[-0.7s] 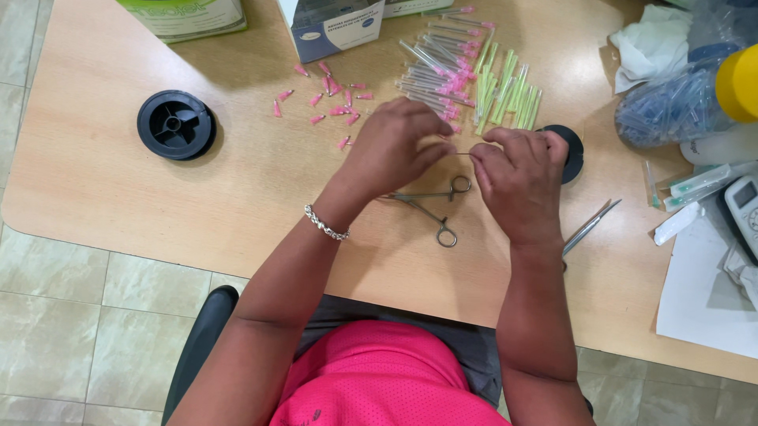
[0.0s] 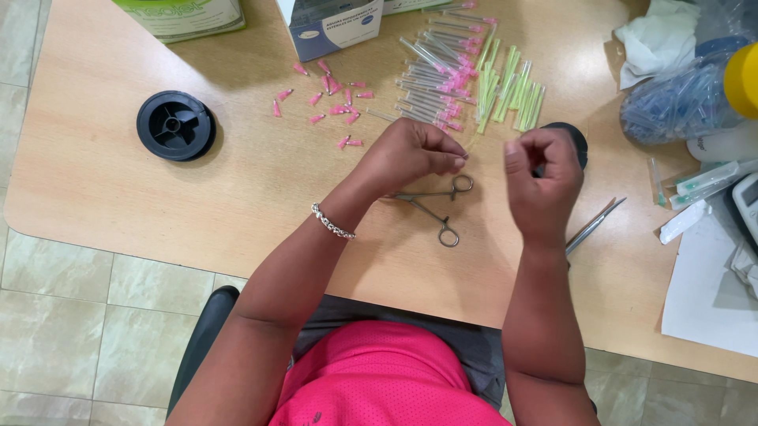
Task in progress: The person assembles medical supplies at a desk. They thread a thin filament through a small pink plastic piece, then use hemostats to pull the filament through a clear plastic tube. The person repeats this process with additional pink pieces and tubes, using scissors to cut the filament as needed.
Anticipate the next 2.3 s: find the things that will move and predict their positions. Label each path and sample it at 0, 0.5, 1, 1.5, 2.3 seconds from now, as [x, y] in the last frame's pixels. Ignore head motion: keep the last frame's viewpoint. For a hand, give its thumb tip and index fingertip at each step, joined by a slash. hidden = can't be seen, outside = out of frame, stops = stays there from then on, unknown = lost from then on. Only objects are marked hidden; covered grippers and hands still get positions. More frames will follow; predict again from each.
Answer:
needle with pink plastic hub: [454, 162] [458, 182] stops
short thin filament: [471, 146] [479, 168] [482, 173] [481, 167] [479, 166]
left hand: [459, 165]/[466, 156] [476, 182]/[478, 169] [473, 188]/[475, 173] stops
right hand: [516, 136]/[517, 143] [489, 151]/[488, 152] stops

